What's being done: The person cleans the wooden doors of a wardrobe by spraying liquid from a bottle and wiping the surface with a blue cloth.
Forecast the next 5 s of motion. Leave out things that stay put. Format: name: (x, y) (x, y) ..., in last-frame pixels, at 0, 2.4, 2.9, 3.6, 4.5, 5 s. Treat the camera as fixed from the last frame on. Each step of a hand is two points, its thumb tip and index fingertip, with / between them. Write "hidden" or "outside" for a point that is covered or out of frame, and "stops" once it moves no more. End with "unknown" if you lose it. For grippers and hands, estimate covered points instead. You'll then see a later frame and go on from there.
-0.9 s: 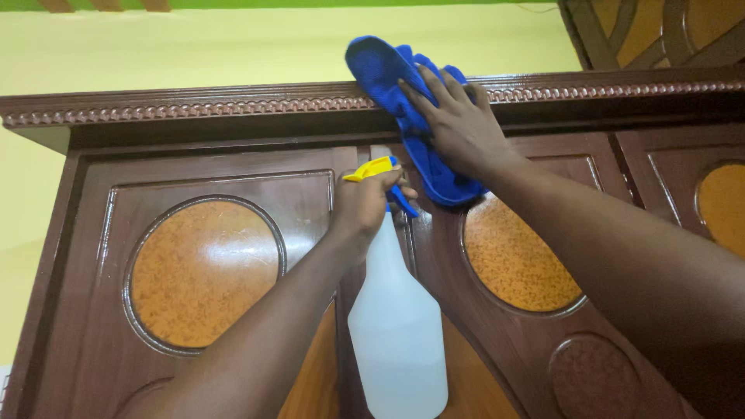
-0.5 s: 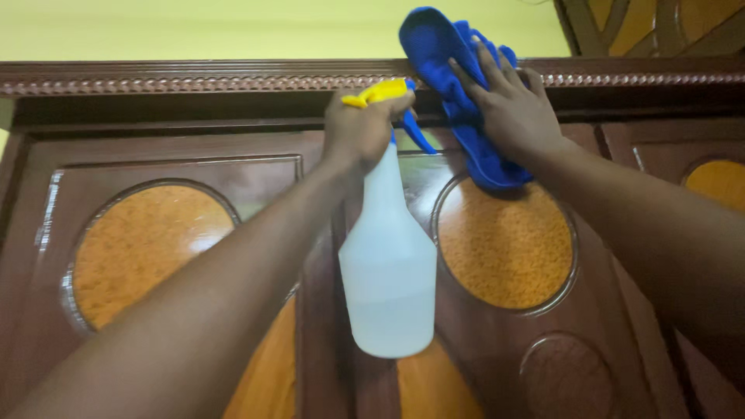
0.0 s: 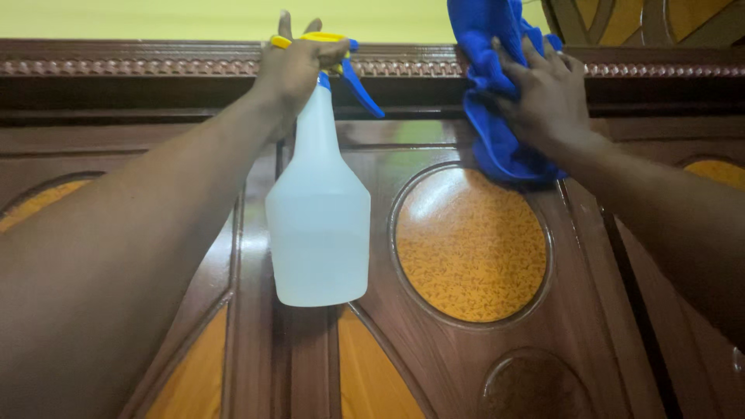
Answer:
white spray bottle with yellow and blue trigger: (318, 192) (259, 151) (300, 173) (294, 193) (322, 190) (318, 194)
blue cloth: (508, 87) hidden (460, 81) (459, 73) (535, 71) (396, 80)
left hand: (339, 45)/(280, 16) (329, 56)/(332, 63) (328, 47)/(327, 43) (330, 65)/(323, 44) (349, 68)/(338, 45) (350, 73)/(342, 52)

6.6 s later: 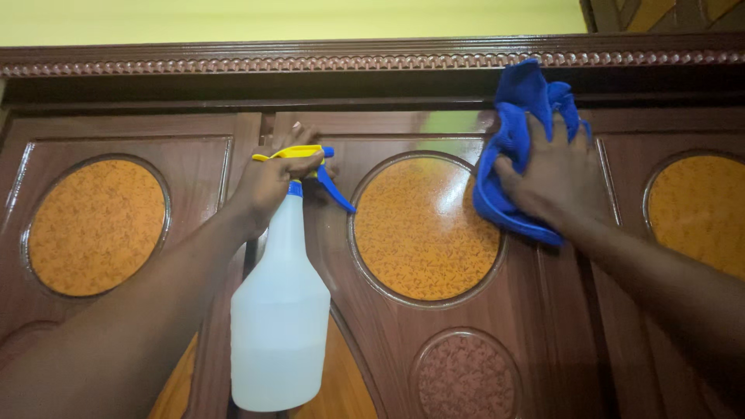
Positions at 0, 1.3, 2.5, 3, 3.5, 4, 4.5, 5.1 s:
white spray bottle with yellow and blue trigger: (282, 291) (330, 315) (322, 317) (325, 314) (324, 313) (326, 313) (342, 305) (348, 305)
blue cloth: (526, 151) (453, 147) (543, 157) (542, 152) (543, 151) (542, 151) (541, 144) (429, 143)
left hand: (314, 155)/(317, 137) (366, 189)/(379, 178) (355, 190)/(369, 183) (354, 184)/(348, 153) (354, 186)/(366, 178) (357, 182)/(363, 168) (365, 178)/(365, 155) (369, 177)/(369, 159)
right hand: (498, 160)/(535, 106) (436, 158)/(439, 108) (516, 161)/(555, 124) (512, 159)/(550, 119) (512, 157)/(549, 120) (512, 156)/(548, 120) (518, 151)/(540, 109) (402, 143)/(420, 100)

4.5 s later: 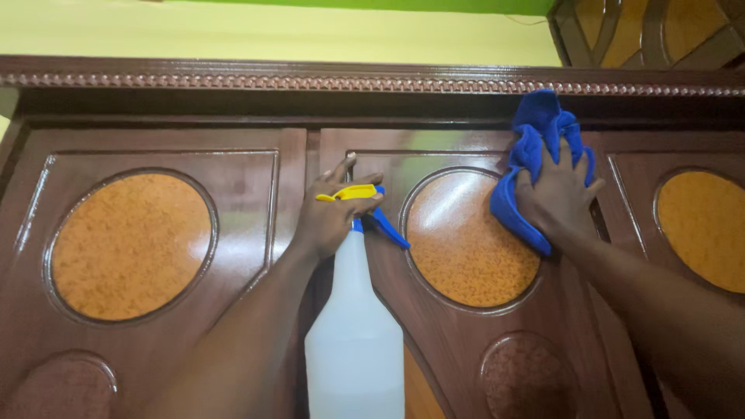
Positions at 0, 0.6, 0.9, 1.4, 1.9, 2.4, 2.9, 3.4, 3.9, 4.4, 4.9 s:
white spray bottle with yellow and blue trigger: (354, 326) (360, 325) (361, 324) (348, 328) (345, 330) (358, 338) (369, 344) (362, 346) (362, 337) (366, 343) (367, 341)
blue cloth: (540, 169) (435, 167) (401, 168) (422, 187) (491, 190) (527, 209) (454, 221) (439, 243) (495, 253) (505, 218) (453, 219)
left hand: (376, 201)/(376, 178) (380, 200)/(379, 182) (381, 204)/(378, 187) (368, 203)/(371, 180) (364, 203)/(369, 193) (373, 213)/(370, 185) (384, 217)/(380, 189) (382, 221)/(383, 208) (381, 212)/(386, 196) (381, 218)/(384, 200) (381, 220)/(385, 201)
right hand: (519, 175)/(539, 135) (410, 167)/(426, 126) (390, 176)/(382, 130) (417, 203)/(398, 163) (484, 205)/(477, 160) (504, 209)/(537, 177) (431, 227)/(456, 181) (430, 269)/(410, 218) (486, 280)/(470, 225) (496, 230)/(502, 188) (444, 229)/(437, 199)

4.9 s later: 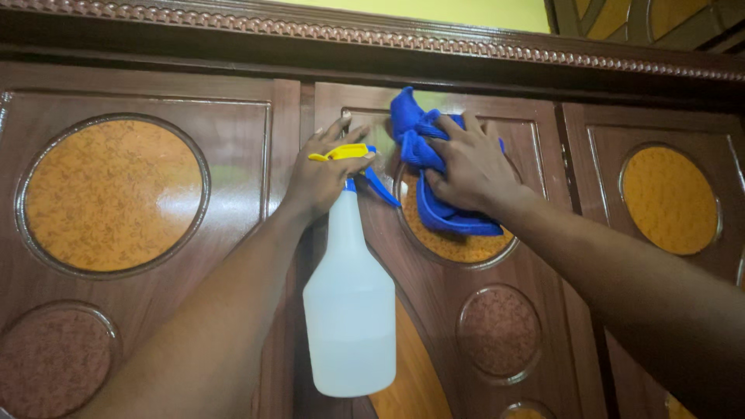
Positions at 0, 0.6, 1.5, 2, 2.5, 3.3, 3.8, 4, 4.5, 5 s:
white spray bottle with yellow and blue trigger: (349, 279) (330, 283) (304, 284) (304, 303) (306, 305) (309, 290) (309, 296) (308, 302) (296, 320) (304, 335)
blue cloth: (440, 165) (425, 212) (500, 276) (523, 167) (421, 159) (380, 150) (372, 136) (364, 147) (349, 168) (359, 191)
left hand: (368, 162)/(372, 143) (361, 175)/(367, 159) (336, 169)/(332, 135) (341, 186)/(348, 162) (346, 198)/(342, 152) (347, 204)/(352, 189) (345, 210)/(348, 184) (344, 221)/(349, 196) (326, 223)/(329, 194) (320, 215)/(319, 223)
right hand: (430, 175)/(425, 144) (426, 235)/(404, 212) (505, 295)/(459, 268) (513, 182)/(493, 162) (399, 171)/(408, 124) (369, 160)/(359, 125) (360, 140)/(353, 109) (351, 157)/(339, 121) (340, 184)/(319, 146) (341, 204)/(338, 163)

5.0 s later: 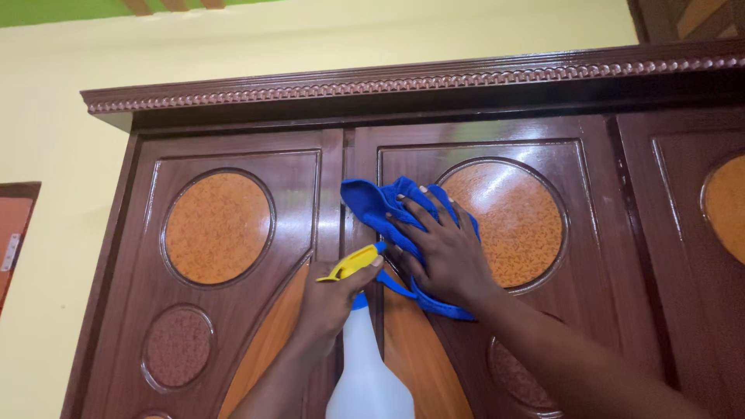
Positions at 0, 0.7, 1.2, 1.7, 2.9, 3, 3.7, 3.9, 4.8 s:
white spray bottle with yellow and blue trigger: (367, 378) (409, 232) (423, 186) (409, 216) (383, 293) (382, 293) (373, 313) (371, 318) (372, 325)
blue cloth: (412, 239) (463, 233) (478, 265) (484, 265) (575, 174) (577, 199) (566, 266) (560, 215) (555, 224)
left hand: (377, 263)/(378, 269) (395, 67)/(391, 100) (423, 48)/(417, 70) (432, 128)/(421, 140) (400, 219)/(384, 206) (397, 217)/(383, 208) (401, 245)/(390, 242) (397, 248)/(386, 247) (399, 254)/(389, 244)
right hand: (396, 252)/(391, 214) (423, 269)/(419, 216) (429, 280)/(428, 241) (440, 290)/(435, 249) (556, 174)/(569, 140) (564, 195)/(571, 162) (545, 263)/(549, 218) (536, 220)/(542, 176) (538, 235)/(545, 198)

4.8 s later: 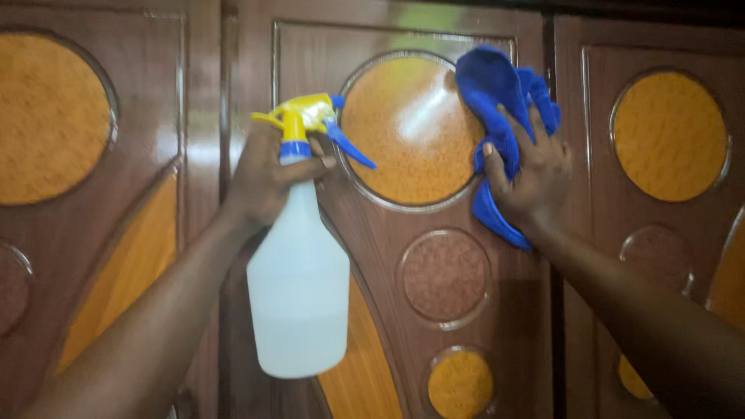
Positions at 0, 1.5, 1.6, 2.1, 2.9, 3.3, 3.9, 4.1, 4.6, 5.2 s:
white spray bottle with yellow and blue trigger: (298, 250) (326, 258) (326, 257) (312, 257) (306, 275) (302, 353) (277, 391) (267, 391) (259, 409) outside
blue cloth: (506, 137) (463, 185) (436, 194) (419, 236) (523, 248) (468, 286) (345, 279) (336, 277) (355, 319) (435, 372)
left hand: (332, 166)/(318, 152) (348, 171)/(338, 162) (350, 174)/(341, 166) (334, 171)/(328, 167) (323, 192)/(313, 183) (319, 268)/(310, 241) (270, 316)/(275, 275) (252, 317)/(263, 273) (253, 338)/(262, 286) (347, 375)/(340, 324)
right hand: (487, 149)/(501, 106) (423, 193)/(450, 141) (403, 207)/(426, 150) (410, 274)/(402, 215) (485, 248)/(532, 217) (424, 287)/(471, 251) (315, 307)/(317, 244) (306, 307)/(312, 237) (316, 342)/(339, 273) (407, 404)/(418, 336)

